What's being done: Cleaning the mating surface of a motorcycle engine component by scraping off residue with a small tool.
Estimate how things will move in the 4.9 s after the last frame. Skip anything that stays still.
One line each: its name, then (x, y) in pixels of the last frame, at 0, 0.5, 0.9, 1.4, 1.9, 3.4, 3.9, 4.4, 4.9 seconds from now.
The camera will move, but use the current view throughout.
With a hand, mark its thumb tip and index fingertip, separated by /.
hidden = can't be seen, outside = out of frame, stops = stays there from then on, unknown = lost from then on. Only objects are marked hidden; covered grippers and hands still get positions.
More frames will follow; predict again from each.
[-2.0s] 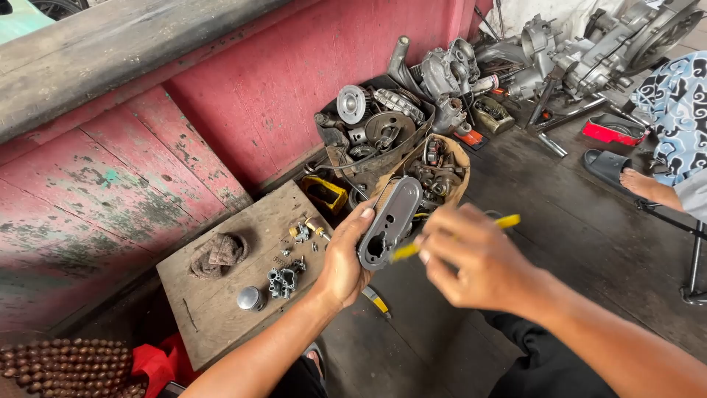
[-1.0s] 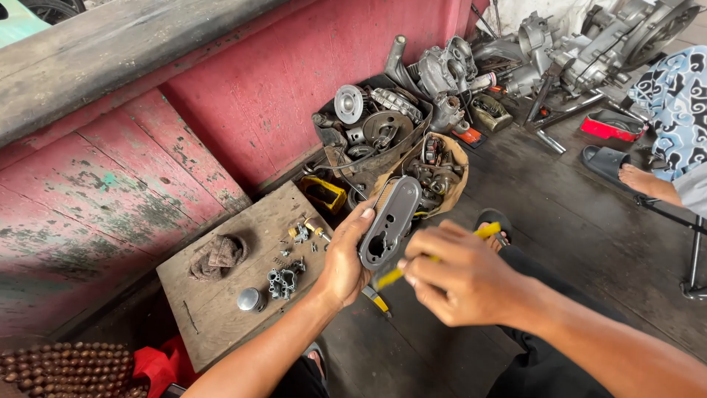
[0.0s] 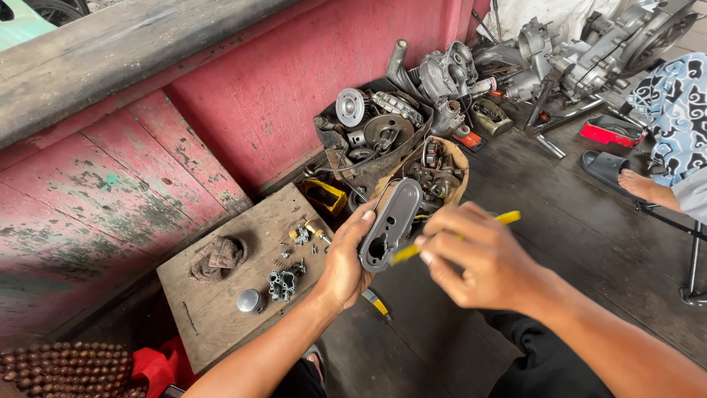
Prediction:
oval grey metal air filter: (391, 224) (390, 225) (389, 223) (386, 217) (382, 219) (370, 225) (371, 225) (370, 223) (377, 225)
yellow-handled small brush: (451, 238) (448, 241) (435, 259) (446, 243) (449, 235) (445, 237) (434, 249) (430, 255) (440, 250)
left hand: (368, 213)/(388, 197) (368, 214)/(387, 198) (368, 209)/(387, 196) (364, 211)/(379, 190) (361, 212)/(372, 185) (347, 204)/(385, 213) (348, 207)/(382, 211) (346, 202)/(380, 207) (356, 204)/(389, 208)
right hand: (425, 253)/(429, 257) (421, 254)/(429, 262) (406, 272)/(413, 277) (419, 257)/(425, 264) (424, 247)/(429, 255) (421, 253)/(430, 259) (409, 263)/(420, 269) (407, 265)/(414, 274) (411, 261)/(419, 271)

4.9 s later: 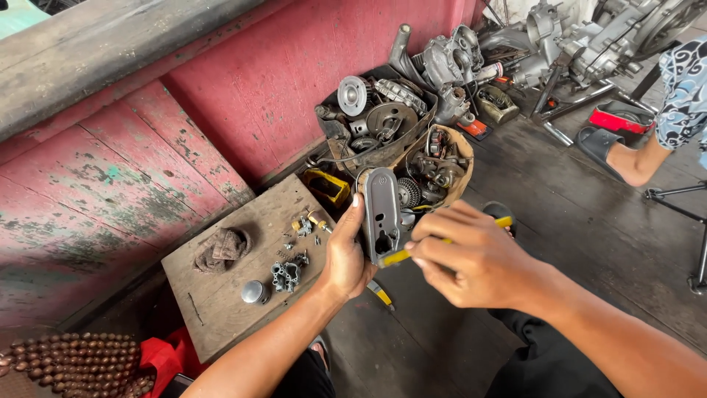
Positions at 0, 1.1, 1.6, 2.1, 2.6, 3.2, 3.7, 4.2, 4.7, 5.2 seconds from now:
oval grey metal air filter: (380, 217) (390, 221) (401, 235) (400, 235) (397, 233) (399, 241) (402, 243) stops
yellow-handled small brush: (444, 242) (441, 246) (454, 226) (455, 237) (442, 257) (464, 217) (443, 247) (468, 212) (469, 210) (445, 239)
left hand: (358, 196)/(392, 199) (362, 198)/(408, 219) (377, 208)/(415, 217) (365, 204)/(410, 205) (356, 198)/(416, 202) (356, 199)/(412, 200) (364, 200)/(421, 200) (361, 206)/(419, 202) (368, 203)/(416, 197) (369, 204)/(410, 198)
right hand: (415, 253)/(423, 263) (411, 257)/(415, 261) (427, 234)/(427, 241) (426, 248)/(433, 253) (410, 268)/(421, 272) (432, 224)/(437, 232) (412, 259)/(421, 261) (437, 224)/(442, 229) (439, 225)/(445, 233) (421, 258)/(427, 266)

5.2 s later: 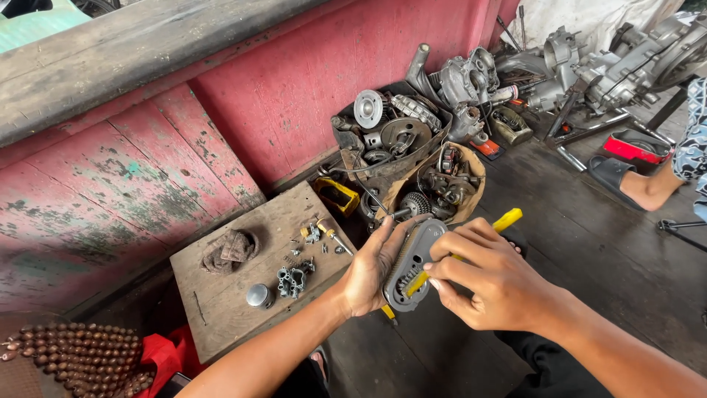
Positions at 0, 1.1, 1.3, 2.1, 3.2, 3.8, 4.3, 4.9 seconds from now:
yellow-handled small brush: (460, 256) (458, 258) (490, 221) (492, 215) (478, 230) (479, 235) (461, 256) (493, 221)
left hand: (385, 216)/(424, 213) (371, 211)/(416, 208) (376, 214)/(426, 212) (372, 214)/(427, 215) (383, 214)/(432, 215) (372, 212)/(427, 214) (364, 207)/(422, 209) (369, 210)/(429, 217)
right hand: (434, 274)/(440, 282) (432, 272)/(434, 279) (455, 231)/(459, 236) (461, 219)/(463, 224) (446, 239)/(449, 242) (445, 243)/(448, 248) (432, 264)/(430, 271) (456, 229)/(460, 235)

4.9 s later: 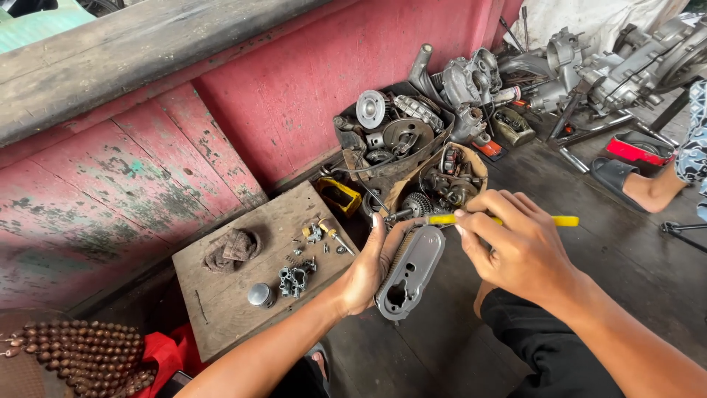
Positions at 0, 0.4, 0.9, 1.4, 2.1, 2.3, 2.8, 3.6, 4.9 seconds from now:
oval grey metal air filter: (410, 271) (408, 272) (409, 270) (405, 265) (398, 277) (394, 277) (388, 268) (410, 241) (402, 232)
yellow-handled small brush: (495, 220) (492, 221) (493, 216) (477, 227) (454, 252) (465, 244) (453, 262) (487, 213) (470, 227)
left hand: (371, 210)/(431, 216) (372, 213)/(428, 222) (377, 213)/(426, 217) (385, 213)/(424, 214) (391, 237)/(421, 224) (383, 240)/(409, 222) (382, 232)/(406, 212) (409, 250)/(412, 212) (406, 249)/(402, 211)
right hand: (458, 229)/(462, 234) (456, 224)/(461, 229) (460, 220)/(462, 223) (448, 236)/(446, 235) (423, 260)/(426, 257) (432, 245)/(438, 246) (421, 263)/(428, 272) (464, 212)/(460, 215) (454, 233)/(446, 234)

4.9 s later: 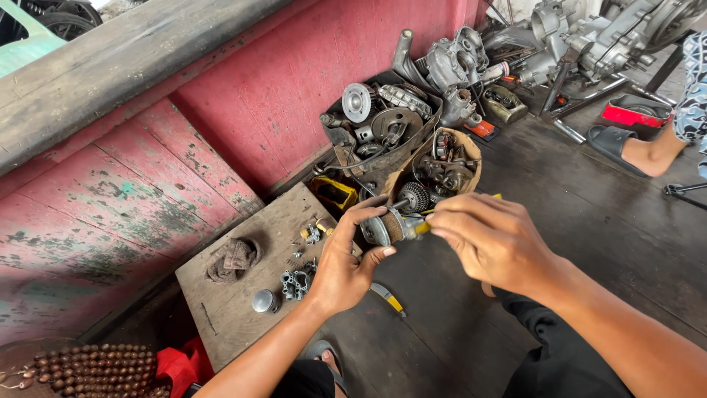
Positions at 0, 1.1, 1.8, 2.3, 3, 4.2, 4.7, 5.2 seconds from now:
yellow-handled small brush: (453, 217) (437, 216) (443, 208) (442, 207) (453, 199) (440, 217) (465, 196) (457, 203)
left hand: (392, 245)/(384, 207) (395, 246)/(398, 215) (392, 247)/(397, 220) (394, 244)/(395, 216) (396, 245)/(395, 218) (394, 248)/(381, 232) (391, 251)/(375, 238) (388, 245)/(358, 231)
right hand: (438, 224)/(430, 226) (427, 225)/(415, 231) (426, 221)/(416, 224) (430, 218)/(420, 222) (433, 213)/(426, 213) (425, 230)/(414, 233) (443, 205)/(441, 208) (456, 195)/(450, 183)

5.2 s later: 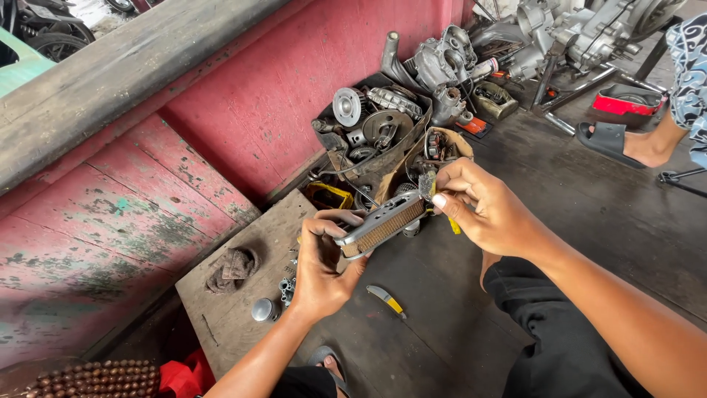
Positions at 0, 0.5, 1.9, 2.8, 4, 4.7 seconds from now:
oval grey metal air filter: (383, 226) (377, 224) (378, 231) (382, 235) (386, 231) (390, 241)
yellow-handled small brush: (442, 203) (455, 184) (460, 207) (445, 209) (435, 199) (426, 210)
left hand: (374, 249)/(343, 237) (373, 238)/(371, 205) (371, 249)/(372, 211) (375, 253)/(378, 215) (384, 252)/(379, 217) (389, 259)/(390, 219)
right hand: (440, 196)/(433, 184) (444, 186)/(436, 174) (427, 212)/(436, 224) (418, 223)/(425, 235) (434, 207)/(425, 202) (419, 223)/(426, 216)

